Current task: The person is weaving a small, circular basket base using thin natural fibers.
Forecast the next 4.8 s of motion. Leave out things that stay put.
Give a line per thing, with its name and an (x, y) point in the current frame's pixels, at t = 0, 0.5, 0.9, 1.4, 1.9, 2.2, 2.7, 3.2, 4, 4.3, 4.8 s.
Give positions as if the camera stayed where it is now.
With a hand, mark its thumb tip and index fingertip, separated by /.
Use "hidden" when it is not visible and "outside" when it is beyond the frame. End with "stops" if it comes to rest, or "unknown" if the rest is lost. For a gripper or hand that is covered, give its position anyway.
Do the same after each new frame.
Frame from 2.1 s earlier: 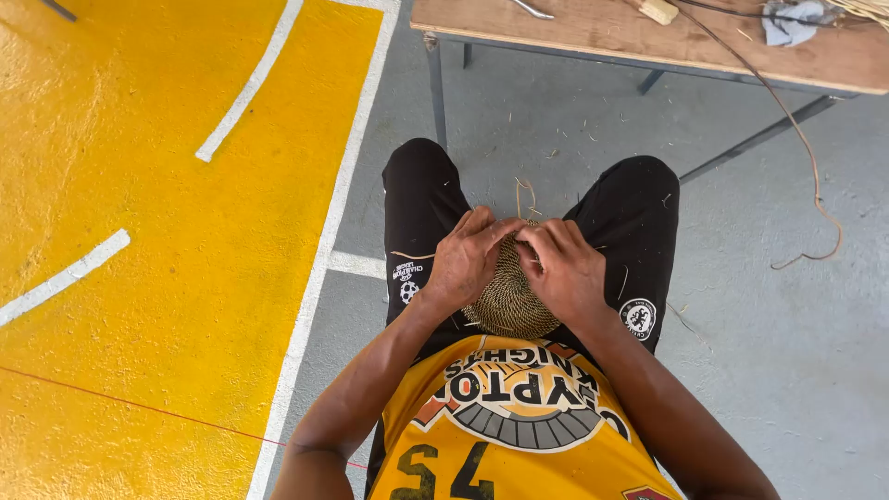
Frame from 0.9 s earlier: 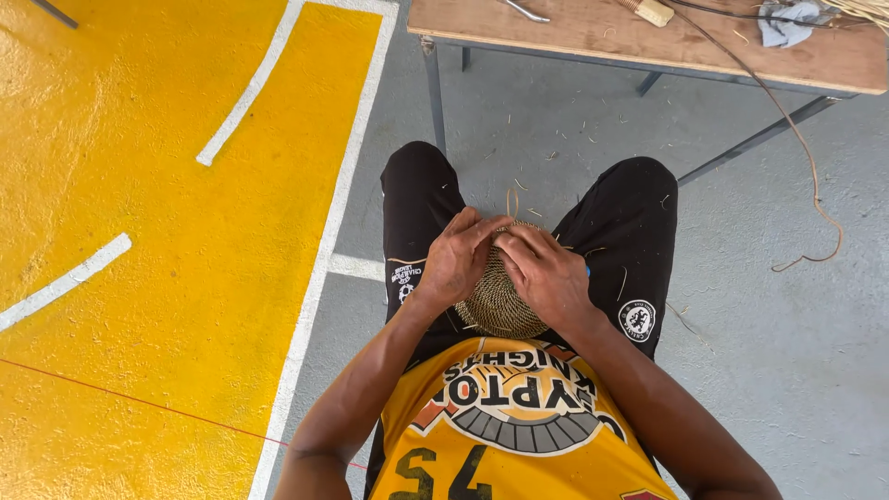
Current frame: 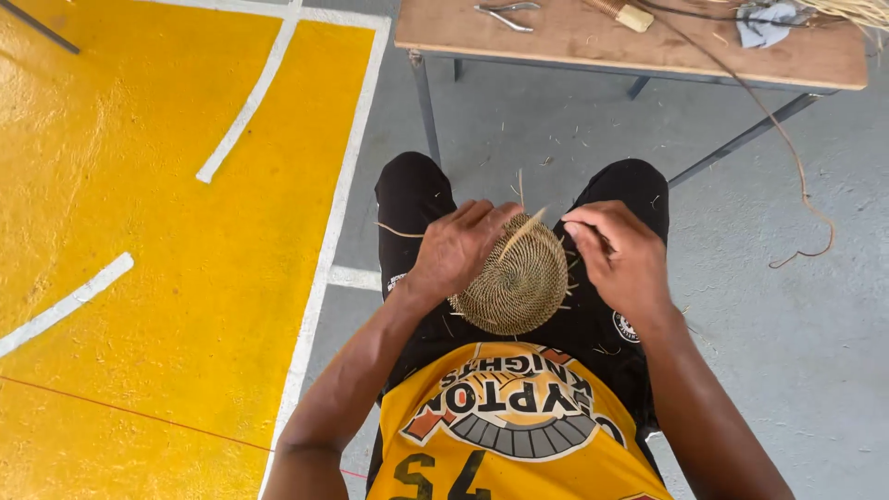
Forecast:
thin weaving fiber strand: (525, 231) (521, 237) (525, 233) (529, 229) (527, 227) (526, 226) (558, 203) (556, 241) (562, 249) (556, 243) (534, 209)
left hand: (493, 234)/(515, 204) (497, 242)/(487, 239) (499, 240)/(494, 229) (502, 234)/(509, 222) (508, 234)/(504, 222) (507, 231)/(503, 222) (498, 229)/(495, 223) (504, 247)/(502, 235) (505, 252)/(503, 237) (507, 245)/(501, 237) (498, 229)/(500, 220)
right hand: (569, 226)/(568, 215) (542, 239)/(552, 237) (548, 247)/(551, 231) (552, 241)/(550, 224) (547, 232)/(547, 222) (545, 234)/(543, 228) (584, 179)/(590, 168) (558, 209)/(556, 199) (553, 223)/(552, 215) (536, 229)/(538, 215) (515, 250)/(518, 238)

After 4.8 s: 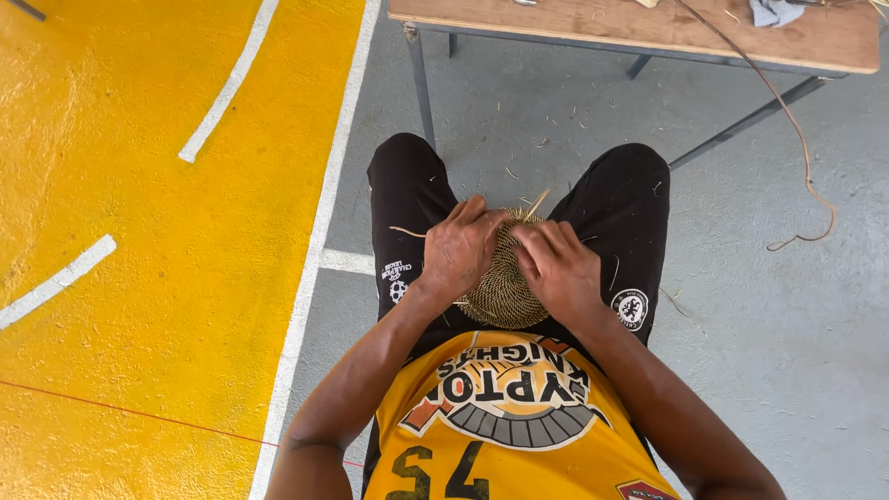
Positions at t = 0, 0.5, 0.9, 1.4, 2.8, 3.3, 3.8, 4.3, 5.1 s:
thin weaving fiber strand: (536, 206) (519, 227) (528, 234) (538, 242) (528, 229) (521, 212) (532, 238) (542, 240) (541, 243)
right hand: (515, 246)/(519, 235) (511, 274)/(506, 271) (515, 303)/(508, 302) (537, 213)/(531, 203) (535, 230)/(542, 220) (515, 249)/(511, 250) (548, 246)/(554, 242) (534, 209)/(531, 200) (527, 217)/(525, 207)

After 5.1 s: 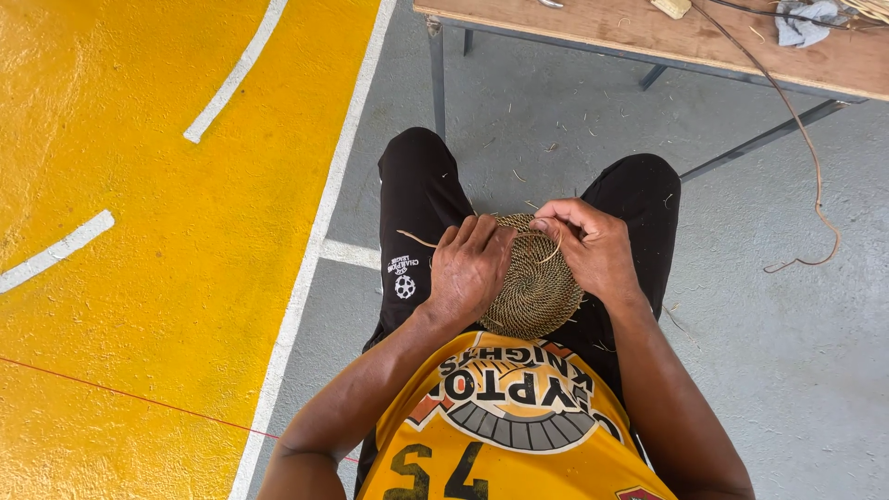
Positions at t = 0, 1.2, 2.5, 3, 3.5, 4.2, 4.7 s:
thin weaving fiber strand: (553, 250) (515, 220) (523, 241) (549, 246) (542, 243) (518, 221) (508, 268)
right hand: (540, 223)/(539, 213) (518, 241)/(524, 225) (531, 222)/(525, 210) (537, 220)/(539, 212) (529, 230)/(528, 226) (515, 235)/(518, 224) (520, 304)/(514, 295)

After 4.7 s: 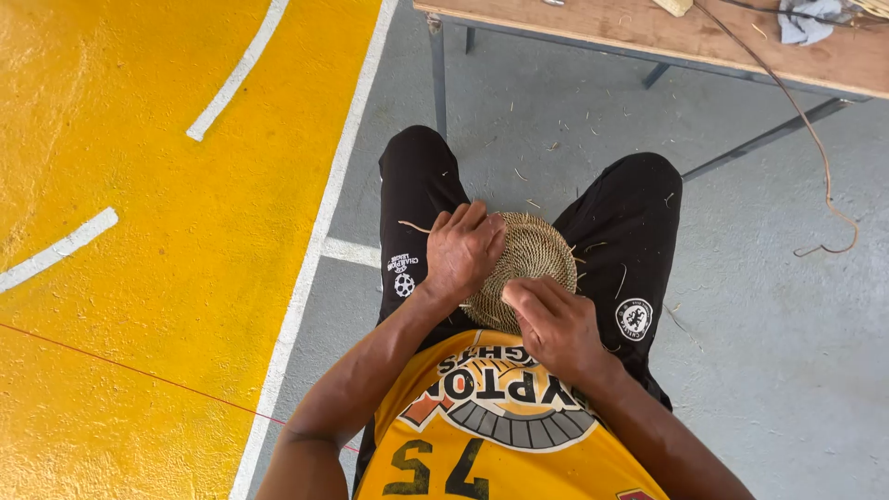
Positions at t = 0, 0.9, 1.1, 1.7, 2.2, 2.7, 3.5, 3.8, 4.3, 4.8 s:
thin weaving fiber strand: (506, 264) (545, 235) (545, 236) (541, 235) hidden hidden (539, 233) (526, 230) (513, 230) (509, 240)
wooden-handled awl: hidden hidden hidden hidden hidden hidden (622, 280) (570, 252) (568, 252) (567, 259)
left hand: (501, 229)/(495, 228) (506, 238)/(504, 229) (507, 240)/(504, 230) (507, 241)/(509, 226) (492, 240)/(506, 220) (503, 228)/(489, 231) (513, 232)/(503, 221) (512, 234)/(505, 221) (490, 242)/(484, 234) (479, 243)/(474, 235)
right hand: (519, 299)/(512, 290) (534, 211)/(534, 205) (535, 215)/(532, 206) (529, 221)/(525, 216) (514, 236)/(518, 226) (518, 283)/(519, 278) (594, 253)/(594, 248) (530, 246)/(538, 230) (534, 235)/(543, 230) (527, 244)/(540, 236)

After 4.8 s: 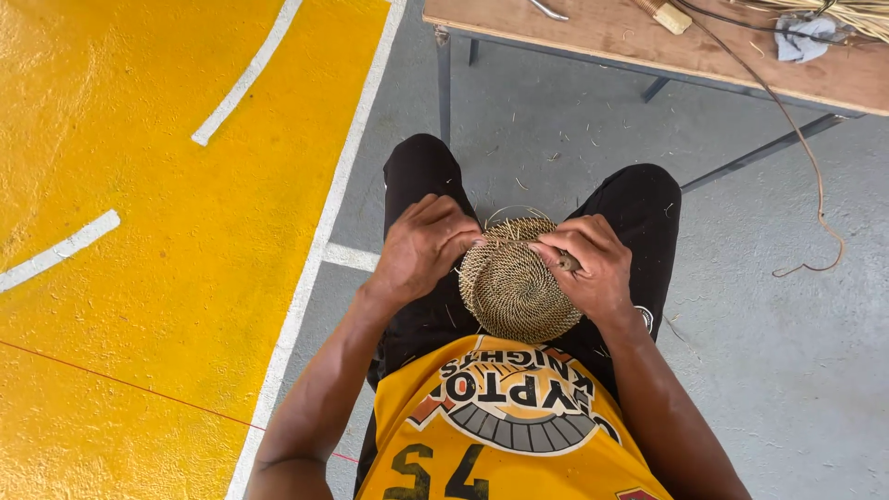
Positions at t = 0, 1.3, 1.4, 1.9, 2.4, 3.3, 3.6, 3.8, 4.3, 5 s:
thin weaving fiber strand: (513, 240) (512, 205) (511, 204) hidden hidden (509, 202) (499, 203) (514, 232) (527, 233) (540, 212)
wooden-handled awl: (568, 261) (572, 255) (571, 250) (569, 254) (575, 254) (561, 255) (567, 252) (576, 257) (565, 256) (583, 213)
left hand: (483, 241)/(478, 234) (504, 225)/(472, 216) (504, 219)/(469, 222) (511, 230)/(483, 231) (527, 229)/(490, 227) (504, 237)/(485, 230) (500, 242)/(481, 235) (490, 246)/(477, 232) (506, 230)/(507, 221) (501, 228)/(500, 221)
right hand: (530, 245)/(542, 238) (538, 236)/(547, 232) (536, 239)/(547, 233) (537, 238)/(547, 231) (541, 238)/(550, 231) (533, 238)/(543, 232) (534, 239)/(544, 232) (540, 256)/(548, 235) (533, 247)/(540, 230) (549, 198)/(563, 183)

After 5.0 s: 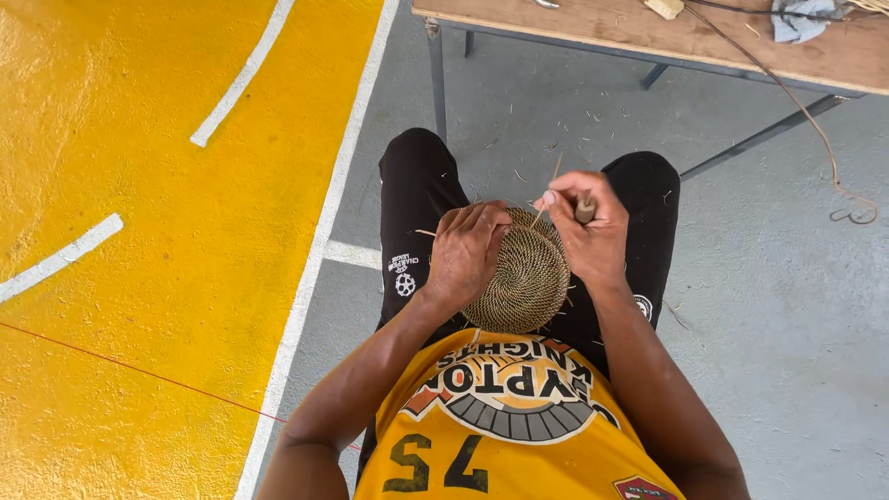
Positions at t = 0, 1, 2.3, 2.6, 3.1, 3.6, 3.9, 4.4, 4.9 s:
thin weaving fiber strand: (542, 210) (538, 227) (542, 231) (544, 231) (548, 240) (547, 246) (548, 245) (539, 230) (536, 219)
wooden-handled awl: (585, 210) (574, 229) (587, 228) (589, 226) (585, 234) (582, 240) (585, 239) (573, 223) (562, 213)
left hand: (504, 227)/(502, 220) (512, 233)/(512, 225) (518, 235)/(512, 225) (517, 235)/(511, 226) (519, 236)/(511, 226) (517, 243)/(511, 230) (518, 242)/(511, 229) (512, 236)/(507, 224) (514, 229)/(507, 219)
right hand: (551, 196)/(565, 181) (546, 221)/(547, 205) (552, 217)/(552, 208) (552, 217)/(555, 211) (547, 231)/(548, 220) (545, 235)/(549, 224) (547, 235)/(549, 227) (537, 228)/(535, 222) (531, 219)/(526, 216)

